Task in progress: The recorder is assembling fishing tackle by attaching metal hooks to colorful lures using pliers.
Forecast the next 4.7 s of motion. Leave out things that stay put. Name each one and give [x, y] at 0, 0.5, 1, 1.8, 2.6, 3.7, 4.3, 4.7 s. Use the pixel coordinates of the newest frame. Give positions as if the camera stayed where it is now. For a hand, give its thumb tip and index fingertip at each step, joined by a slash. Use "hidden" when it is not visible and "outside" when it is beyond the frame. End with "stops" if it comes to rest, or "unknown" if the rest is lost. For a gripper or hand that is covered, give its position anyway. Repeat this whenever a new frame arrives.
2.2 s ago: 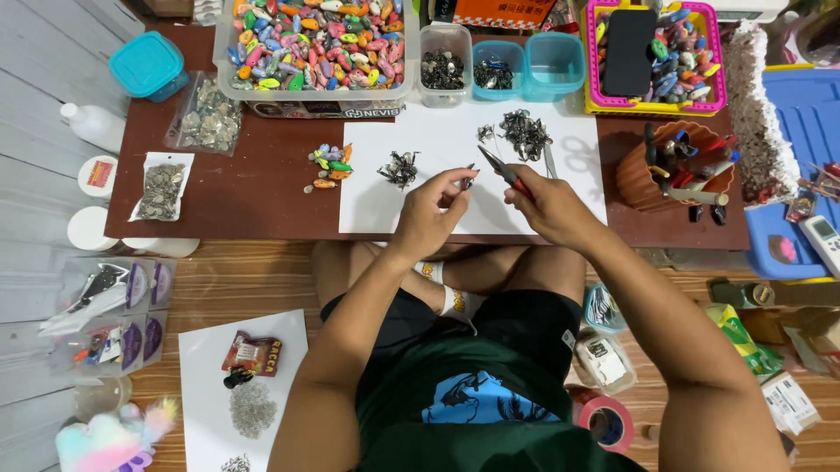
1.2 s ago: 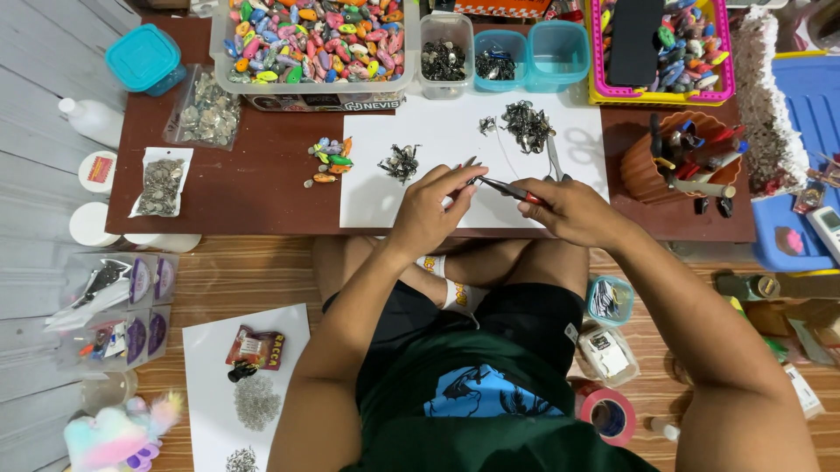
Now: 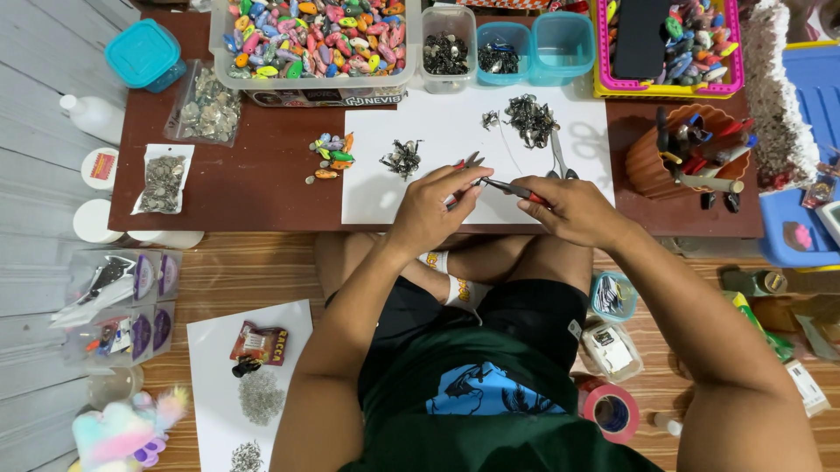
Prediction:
long-nose pliers with red handles: [520, 191] [519, 195] [518, 197] [511, 199] [514, 171] [527, 156] [538, 168] [543, 157]
dark metal fishing hook with swivel: [478, 181] [477, 183] [476, 182] [473, 183] [491, 183] [473, 157] [486, 168] [497, 174]
left hand: [478, 191]/[493, 171] [476, 194]/[493, 177] [476, 194]/[491, 178] [473, 194]/[487, 177] [479, 192]/[483, 184] [472, 138]/[476, 123] [484, 153]/[482, 146] [489, 171]/[489, 165]
right hand: [523, 206]/[510, 187] [521, 211]/[512, 196] [521, 217]/[519, 206] [515, 217]/[515, 208] [497, 184]/[494, 177] [512, 162]/[509, 155] [505, 168]/[499, 170] [513, 163]/[509, 170]

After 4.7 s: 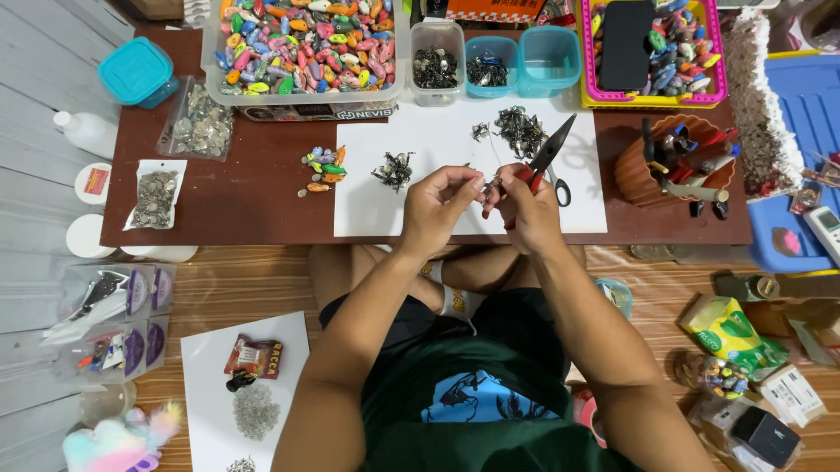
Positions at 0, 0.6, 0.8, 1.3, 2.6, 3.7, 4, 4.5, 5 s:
long-nose pliers with red handles: [535, 168] [530, 167] [517, 163] [519, 207] [518, 212] [519, 170] [536, 168] stops
dark metal fishing hook with swivel: [491, 185] [487, 195] [481, 195] [476, 196] [476, 200] [413, 168] [402, 161] hidden hidden
left hand: [483, 183]/[483, 176] [479, 196]/[481, 192] [475, 209]/[477, 176] [477, 209]/[489, 186] [475, 214]/[491, 195] [419, 181]/[425, 160] [397, 166]/[402, 150] [426, 162]/[427, 141] [472, 134]/[471, 130]
right hand: [507, 174]/[503, 181] [501, 177]/[496, 181] [501, 186]/[500, 181] [526, 224]/[512, 200] [524, 229]/[522, 219] [508, 174]/[500, 159] [527, 173]/[522, 155] [525, 174]/[520, 154] [517, 179]/[517, 159]

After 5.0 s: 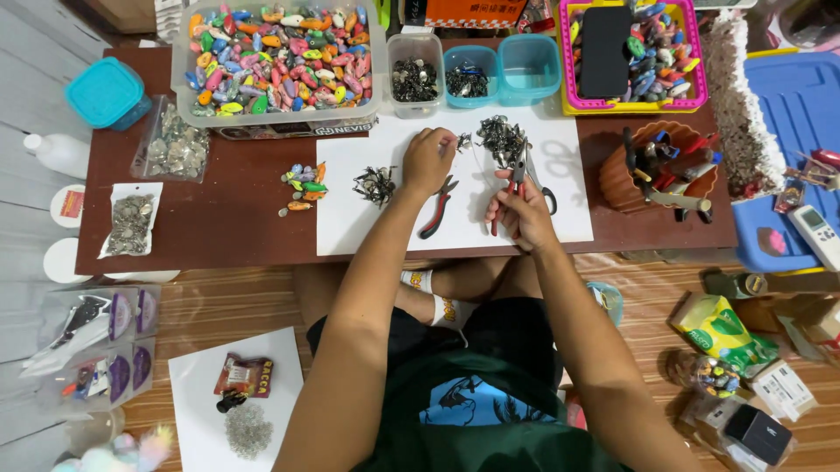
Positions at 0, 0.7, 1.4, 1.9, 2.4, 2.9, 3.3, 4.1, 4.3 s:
long-nose pliers with red handles: [514, 182] [518, 180] [518, 177] [519, 179] [525, 182] [465, 224] [469, 221] [500, 202] [506, 198]
dark metal fishing hook with swivel: [462, 140] [461, 141] [461, 138] [457, 150] [435, 196] [444, 208] [445, 212] [481, 188] [484, 186]
left hand: [454, 147]/[453, 142] [463, 140]/[458, 139] [461, 143]/[457, 145] [458, 163]/[452, 163] [434, 202]/[438, 185] [445, 207]/[441, 196] [445, 205]/[444, 199] [452, 209]/[439, 183] [447, 206]/[441, 182]
right hand: [502, 192]/[500, 171] [504, 191]/[502, 170] [505, 189]/[503, 170] [506, 190]/[503, 170] [507, 186]/[507, 167] [454, 222]/[452, 215] [457, 219]/[458, 212] [484, 196]/[484, 196] [488, 193]/[488, 195]

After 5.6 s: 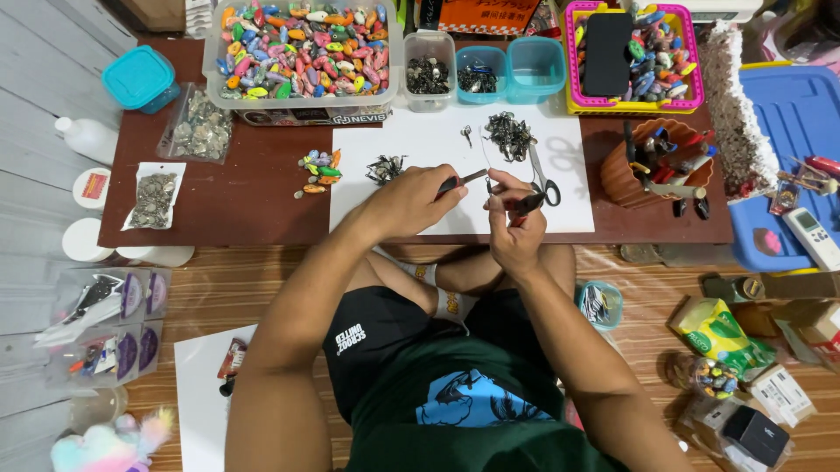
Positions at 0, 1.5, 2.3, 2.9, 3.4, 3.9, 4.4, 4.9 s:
long-nose pliers with red handles: [524, 206] [497, 208] [471, 225] [477, 224] [477, 227] [478, 226] [484, 223] [490, 229]
small pliers with curved red-black handles: [453, 184] [427, 173] [428, 173] [426, 176] [424, 166] [428, 169] [430, 167] [415, 156]
dark metal fishing hook with swivel: [490, 186] [469, 182] [466, 184] [462, 187] [459, 180] [464, 185] [464, 181] [453, 172]
left hand: [456, 190]/[450, 193] [443, 179]/[425, 182] [443, 180]/[425, 182] [441, 182]/[421, 177] [443, 172]/[422, 165] [450, 176]/[427, 169] [450, 176]/[427, 171] [440, 161]/[414, 161]
right hand: [493, 193]/[494, 200] [487, 217]/[489, 185] [470, 239]/[480, 191] [476, 234]/[476, 188] [481, 235]/[483, 189] [481, 235]/[480, 191] [476, 243]/[478, 182] [491, 249]/[485, 196]

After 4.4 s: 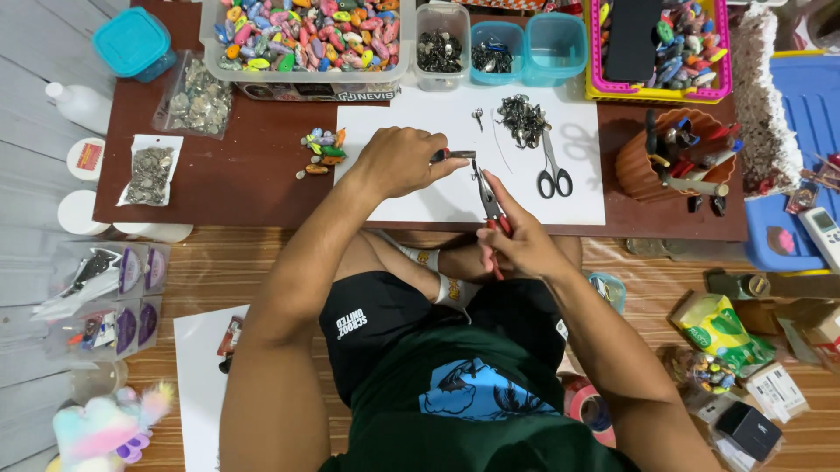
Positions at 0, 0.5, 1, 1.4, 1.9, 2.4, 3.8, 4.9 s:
long-nose pliers with red handles: [492, 212] [497, 219] [505, 193] [519, 162] [517, 162] [516, 162] [528, 154] [499, 164]
small pliers with curved red-black handles: [442, 155] [433, 141] [423, 142] [377, 141] [383, 123] [475, 111] [438, 171] [441, 173]
dark metal fishing hook with swivel: [474, 168] [462, 158] [453, 154] [402, 150] hidden hidden hidden hidden
dark metal fishing hook with swivel: [476, 117] [476, 117] [476, 117] [476, 117] [476, 117] hidden [470, 160] [463, 165]
left hand: [459, 162]/[435, 156] [449, 147]/[422, 145] [439, 147]/[415, 145] [389, 143]/[367, 143] [391, 133]/[374, 130] [477, 119]/[479, 103] [465, 168]/[460, 165] [463, 178]/[457, 172]
right hand: [483, 233]/[488, 170] [498, 240]/[494, 185] [504, 206]/[494, 180] [514, 176]/[508, 154] [512, 174]/[505, 152] [515, 174]/[504, 153] [516, 164]/[522, 135] [469, 178]/[480, 174]

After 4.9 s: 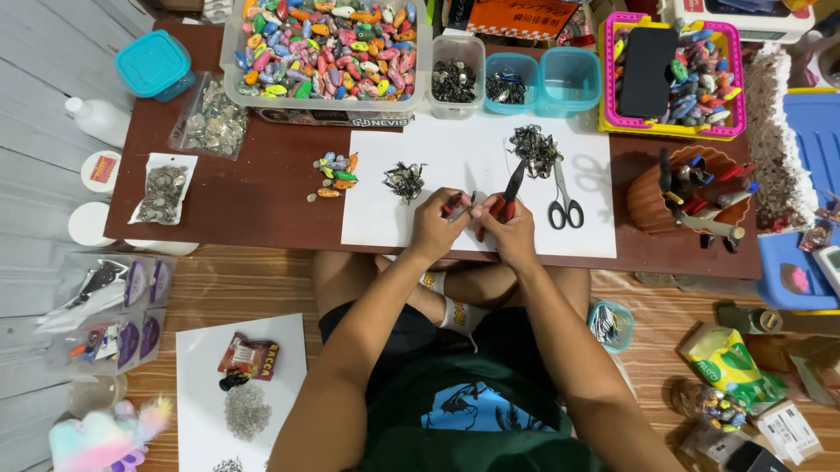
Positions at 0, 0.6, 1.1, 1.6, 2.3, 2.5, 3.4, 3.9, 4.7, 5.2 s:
long-nose pliers with red handles: [508, 198] [506, 202] [510, 198] [526, 201] [546, 240] [549, 243] [541, 227] [496, 249] [487, 239] [489, 244]
small pliers with curved red-black handles: [450, 206] [456, 210] [458, 208] [455, 197] [472, 217] [476, 221] [468, 209] [448, 189] [453, 197] [454, 198]
dark metal fishing hook with swivel: [472, 199] [477, 202] [477, 200] [492, 200] [508, 223] [509, 226] [501, 220] [478, 199] [483, 204] [485, 205]
left hand: [472, 210]/[466, 205] [473, 214]/[470, 211] [479, 213]/[473, 207] [463, 198]/[470, 200] [479, 218]/[470, 227] [485, 219]/[472, 229] [479, 210]/[457, 214] [459, 192]/[437, 194] [467, 200]/[444, 204] [470, 201]/[447, 205]
right hand: [478, 211]/[488, 207] [476, 214]/[483, 214] [480, 207]/[483, 208] [497, 203]/[501, 206] [517, 232]/[516, 234] [518, 232]/[516, 233] [518, 224]/[514, 222] [490, 262]/[503, 214] [491, 248]/[495, 209] [494, 247]/[501, 207]

